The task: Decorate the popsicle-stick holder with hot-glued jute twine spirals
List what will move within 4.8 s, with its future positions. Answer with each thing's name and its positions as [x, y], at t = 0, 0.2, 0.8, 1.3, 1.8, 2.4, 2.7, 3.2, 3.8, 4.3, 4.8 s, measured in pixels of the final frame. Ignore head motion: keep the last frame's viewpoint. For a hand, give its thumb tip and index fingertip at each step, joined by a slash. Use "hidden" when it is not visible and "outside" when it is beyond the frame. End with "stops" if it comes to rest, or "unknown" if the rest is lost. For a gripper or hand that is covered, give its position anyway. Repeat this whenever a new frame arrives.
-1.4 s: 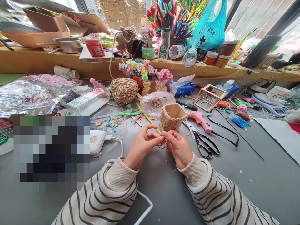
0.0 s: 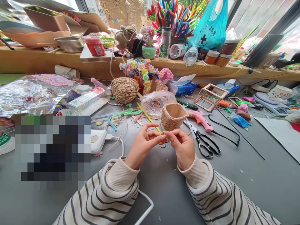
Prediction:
twine-trimmed popsicle-stick holder: [173, 117] [173, 117] [173, 117] [173, 118] [174, 120] [169, 126] [164, 122] stops
pink hot glue gun: [200, 118] [200, 118] [200, 118] [198, 116] [199, 116] [208, 109] [212, 112] [205, 114] [206, 113] [218, 108] [218, 109]
small jute twine spiral: [164, 134] [164, 133] hidden hidden hidden [156, 130] [154, 127] stops
left hand: [165, 136]/[159, 127] [166, 136]/[158, 127] [164, 134]/[164, 113] [165, 128]/[171, 120] [167, 128]/[167, 119] [157, 133]/[156, 125] [156, 131]/[155, 121] stops
right hand: [167, 133]/[168, 137] [172, 130]/[168, 136] [203, 120]/[208, 120] [195, 123]/[203, 120] [192, 121]/[200, 119] [203, 117]/[211, 113] [207, 119]/[215, 117] [198, 122]/[205, 120] [197, 121]/[199, 119] [203, 117]/[204, 115] [202, 114]/[203, 119]

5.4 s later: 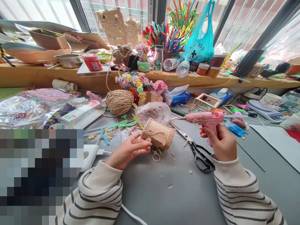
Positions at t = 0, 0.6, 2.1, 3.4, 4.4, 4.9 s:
pink hot glue gun: [207, 120] [198, 131] [196, 132] [199, 134] [197, 135] [196, 135]
right hand: [205, 127]/[204, 128] [192, 138]/[197, 133] [197, 139]/[196, 129] [198, 138]/[199, 128] [196, 138]/[198, 129] [195, 138]/[198, 130]

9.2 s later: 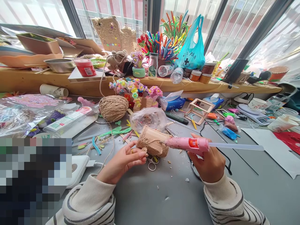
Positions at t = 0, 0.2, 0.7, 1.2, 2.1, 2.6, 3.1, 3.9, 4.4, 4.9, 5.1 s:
pink hot glue gun: [191, 145] [191, 145] [191, 145] [191, 146] [192, 146] [191, 147] [192, 147] [195, 132] [201, 110] [200, 118] [194, 127]
right hand: [191, 145]/[193, 139] [192, 145]/[193, 139] [191, 145]/[193, 139] [191, 146]/[193, 140] [191, 146]/[194, 140] [191, 147]/[193, 140] [191, 148]/[193, 142] [187, 141]/[198, 138] [193, 121]/[204, 117] [197, 124]/[202, 126] [192, 132]/[197, 134]

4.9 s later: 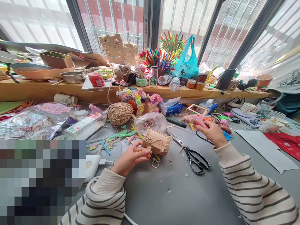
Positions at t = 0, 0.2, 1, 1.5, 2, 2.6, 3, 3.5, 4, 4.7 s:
pink hot glue gun: [196, 121] [192, 129] [186, 138] stops
right hand: [194, 126]/[199, 128] [190, 133]/[195, 136] [160, 155]/[158, 154] [154, 151]/[155, 151] [158, 158]/[154, 157] [158, 155]/[154, 153] [157, 154]/[154, 153] [158, 157]/[153, 151] [157, 155]/[153, 151] [156, 153]/[152, 151]

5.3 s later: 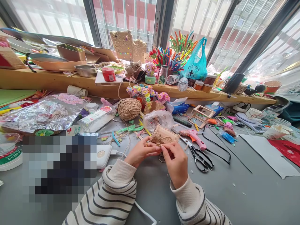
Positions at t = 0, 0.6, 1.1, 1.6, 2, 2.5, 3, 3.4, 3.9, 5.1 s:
twine-trimmed popsicle-stick holder: [165, 136] [164, 139] [166, 140] [165, 141] [165, 141] stops
small jute twine spiral: [158, 144] [174, 142] [171, 144] [169, 145] stops
left hand: [162, 149]/[157, 140] [160, 145]/[156, 145] [153, 142]/[147, 156] [153, 143]/[153, 152] [154, 144]/[154, 151] [157, 142]/[149, 133] [166, 145]/[150, 129] [165, 144]/[150, 130] [166, 147]/[151, 131] [168, 148]/[158, 137]
right hand: [164, 147]/[161, 147] [179, 144]/[176, 144] [176, 145]/[173, 146] [174, 146]/[172, 147] [174, 147]/[171, 147] [174, 148]/[171, 146] [175, 149]/[171, 147] [175, 148]/[171, 146] [174, 149]/[168, 146] [172, 150]/[169, 145]

